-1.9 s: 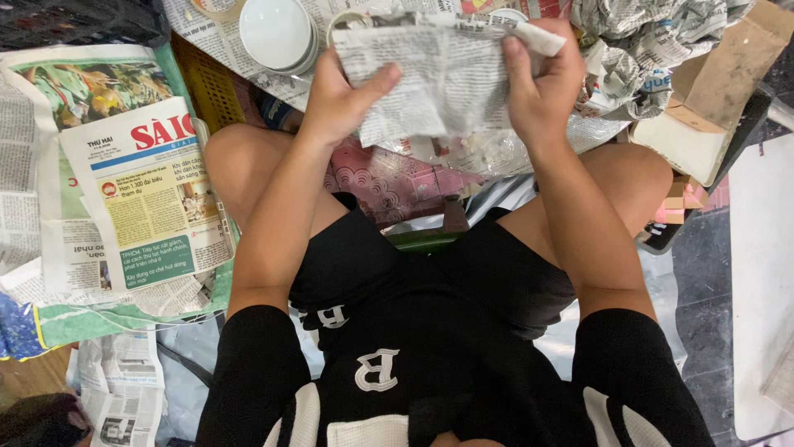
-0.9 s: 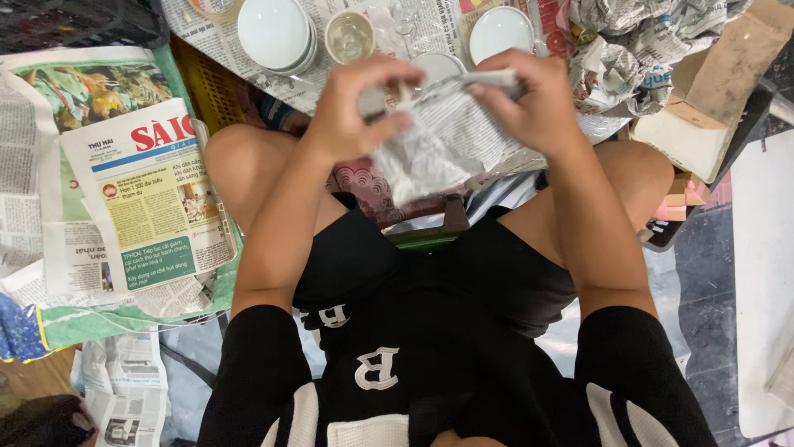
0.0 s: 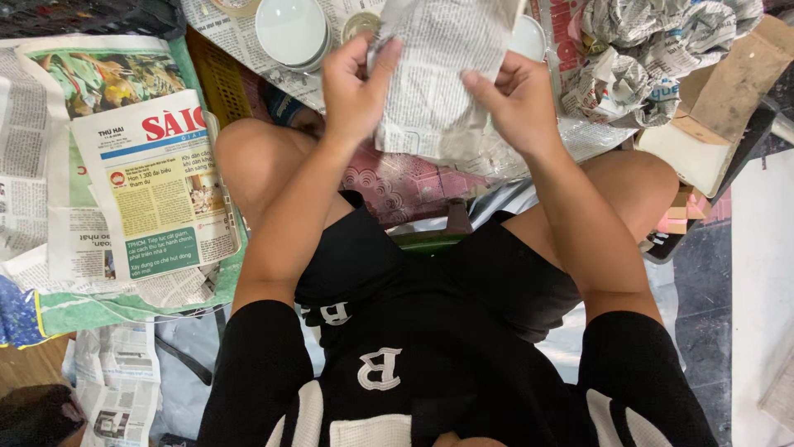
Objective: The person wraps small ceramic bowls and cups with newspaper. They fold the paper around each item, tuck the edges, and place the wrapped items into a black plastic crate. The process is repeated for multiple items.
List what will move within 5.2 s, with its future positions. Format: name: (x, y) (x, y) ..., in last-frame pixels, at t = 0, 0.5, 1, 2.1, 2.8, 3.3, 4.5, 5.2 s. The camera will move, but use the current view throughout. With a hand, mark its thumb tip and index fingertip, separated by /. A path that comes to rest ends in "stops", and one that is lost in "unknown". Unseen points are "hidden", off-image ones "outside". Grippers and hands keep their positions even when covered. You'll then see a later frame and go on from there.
newspaper sheet with blue lettering: (440, 77) (420, 66) (416, 38) (432, 43) (429, 80) (451, 96) (436, 118) (449, 63)
left hand: (398, 45)/(399, 56) (374, 25)/(376, 30) (373, 30)/(375, 27) (388, 42)/(384, 52) (365, 64)/(389, 70) (430, 98)/(431, 88) (426, 108)/(422, 102) (428, 66)/(421, 60)
right hand: (466, 80)/(463, 63) (448, 97)/(440, 89) (457, 77)/(450, 57) (471, 53)/(467, 44) (471, 63)/(467, 38) (452, 102)/(457, 85) (463, 105)/(473, 92) (466, 81)/(471, 69)

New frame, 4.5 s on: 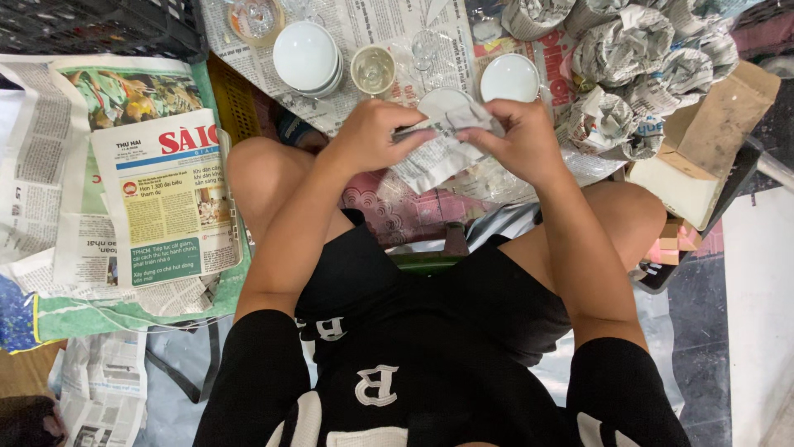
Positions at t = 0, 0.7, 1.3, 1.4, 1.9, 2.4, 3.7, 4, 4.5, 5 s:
newspaper sheet with blue lettering: (439, 147) (452, 99) (448, 123) (453, 117) (456, 115) (455, 121) (467, 122) (462, 129) (456, 135) (447, 110)
left hand: (431, 137)/(427, 132) (434, 100)/(428, 95) (424, 111)/(433, 100) (418, 107)/(430, 107) (421, 118)/(437, 124) (437, 115)/(439, 109) (427, 113)/(448, 95) (430, 112)/(442, 94) (442, 137)/(444, 117) (431, 108)/(430, 96)
right hand: (465, 136)/(474, 125) (468, 115)/(473, 104) (482, 101)/(482, 90) (487, 103)/(481, 95) (464, 110)/(485, 70) (480, 105)/(480, 84) (496, 94)/(499, 93) (486, 102)/(489, 97) (474, 111)/(478, 105) (462, 112)/(463, 105)

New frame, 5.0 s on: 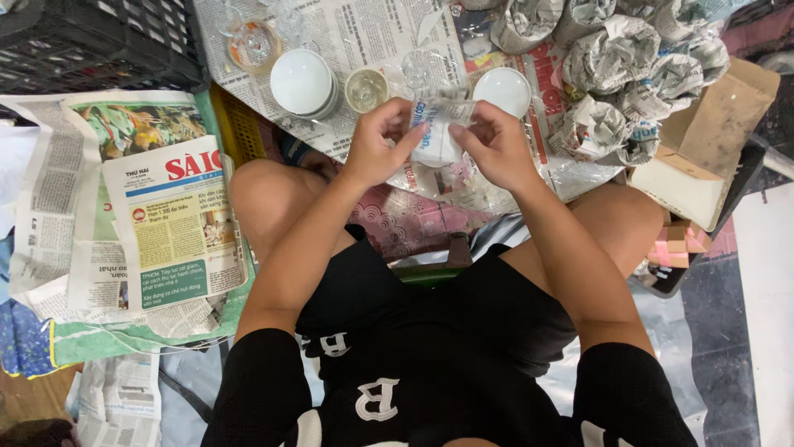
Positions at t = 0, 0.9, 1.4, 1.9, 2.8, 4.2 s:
newspaper sheet with blue lettering: (439, 130) (393, 168) (196, 117) hidden hidden hidden
left hand: (423, 129)/(422, 117) (365, 161)/(365, 149) (197, 138)/(177, 132) outside (331, 68)/(320, 17) (455, 106)/(463, 70)
right hand: (454, 132)/(455, 125) (412, 159)/(411, 128) (303, 168)/(285, 135) (248, 218)/(226, 174) (363, 173)/(348, 161) (521, 54)/(509, 49)

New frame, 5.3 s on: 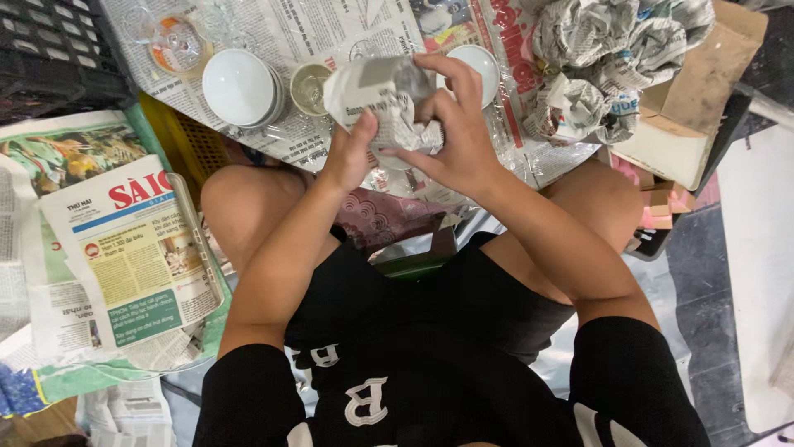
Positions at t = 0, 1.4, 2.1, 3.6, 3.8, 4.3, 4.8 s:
newspaper sheet with red masthead: (385, 102) (429, 130) (281, 85) (436, 115) (417, 140) (393, 137) (376, 112)
blue ceramic cup: hidden hidden (473, 64) hidden (464, 85) stops
left hand: (365, 113)/(388, 98) (379, 108)/(354, 48) (295, 79)/(283, 53) (386, 127)/(383, 114) (381, 116)/(376, 99) (372, 126)/(333, 58) (320, 82)/(324, 74)
right hand: (392, 152)/(421, 115) (460, 161)/(454, 115) (473, 95)/(479, 81) (400, 160)/(405, 119) (455, 120)/(454, 100) (448, 139)/(451, 106) (429, 134)/(437, 101)

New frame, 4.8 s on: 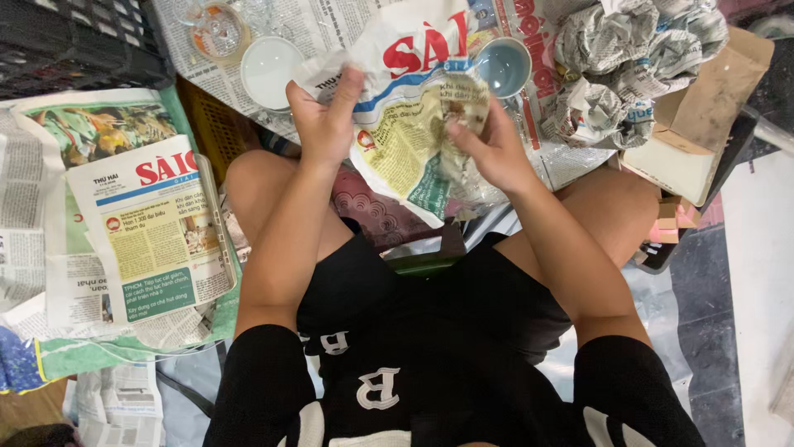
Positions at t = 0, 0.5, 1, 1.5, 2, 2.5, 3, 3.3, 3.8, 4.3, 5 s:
newspaper sheet with red masthead: (403, 106) (399, 141) (385, 149) (390, 185) (399, 135) (416, 131) (419, 175) (417, 163) (422, 153) (437, 190) (444, 111)
left hand: (355, 72)/(356, 66) (337, 93)/(328, 67) (340, 80)/(318, 55) (343, 107)/(333, 101) (306, 87)/(243, 22) (389, 124)/(390, 110) (386, 142)/(382, 146) (384, 139)/(381, 139) (372, 150)/(391, 128) (419, 165)/(420, 153) (404, 110)/(403, 110)
right hand: (450, 131)/(458, 99) (465, 131)/(471, 114) (441, 153)/(439, 138) (443, 168)/(443, 165) (464, 126)/(461, 129) (458, 135)/(455, 121) (454, 149)/(454, 134) (511, 103)/(470, 69) (476, 113)/(496, 75) (466, 136)/(475, 108) (492, 155)/(553, 70)

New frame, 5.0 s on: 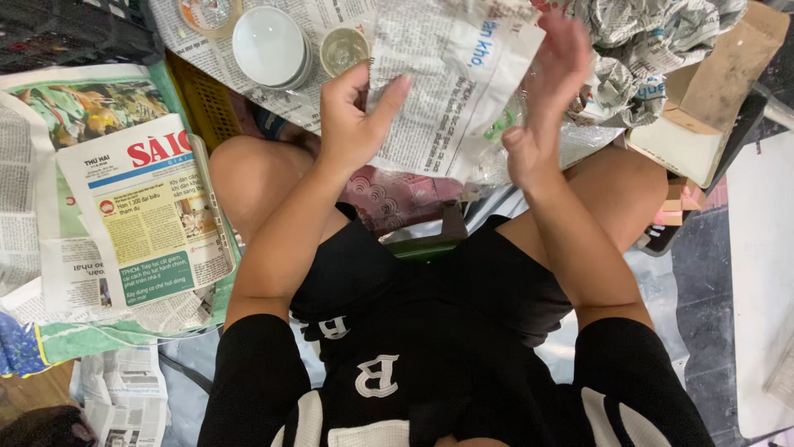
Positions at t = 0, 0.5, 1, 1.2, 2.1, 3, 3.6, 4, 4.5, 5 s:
newspaper sheet with red masthead: (447, 84) (440, 87) (436, 112) (436, 108) (446, 97) (436, 94) (431, 118) (391, 141) (338, 177) (302, 205)
left hand: (405, 84)/(405, 85) (400, 87)/(403, 79) (383, 92)/(403, 104) (380, 94)/(399, 103) (411, 87)/(411, 69) (428, 110)/(423, 105) (390, 104)/(410, 114) (371, 135)/(371, 113) (298, 188)/(293, 170) (261, 221)/(271, 223)
right hand: (497, 130)/(562, 37) (476, 84)/(472, 70) (519, 74)/(480, 47) (510, 118)/(495, 31) (476, 90)/(498, 43) (455, 102)/(455, 82) (467, 103)/(451, 113) (421, 129)/(423, 108) (373, 155)/(369, 149) (349, 195)/(315, 165)

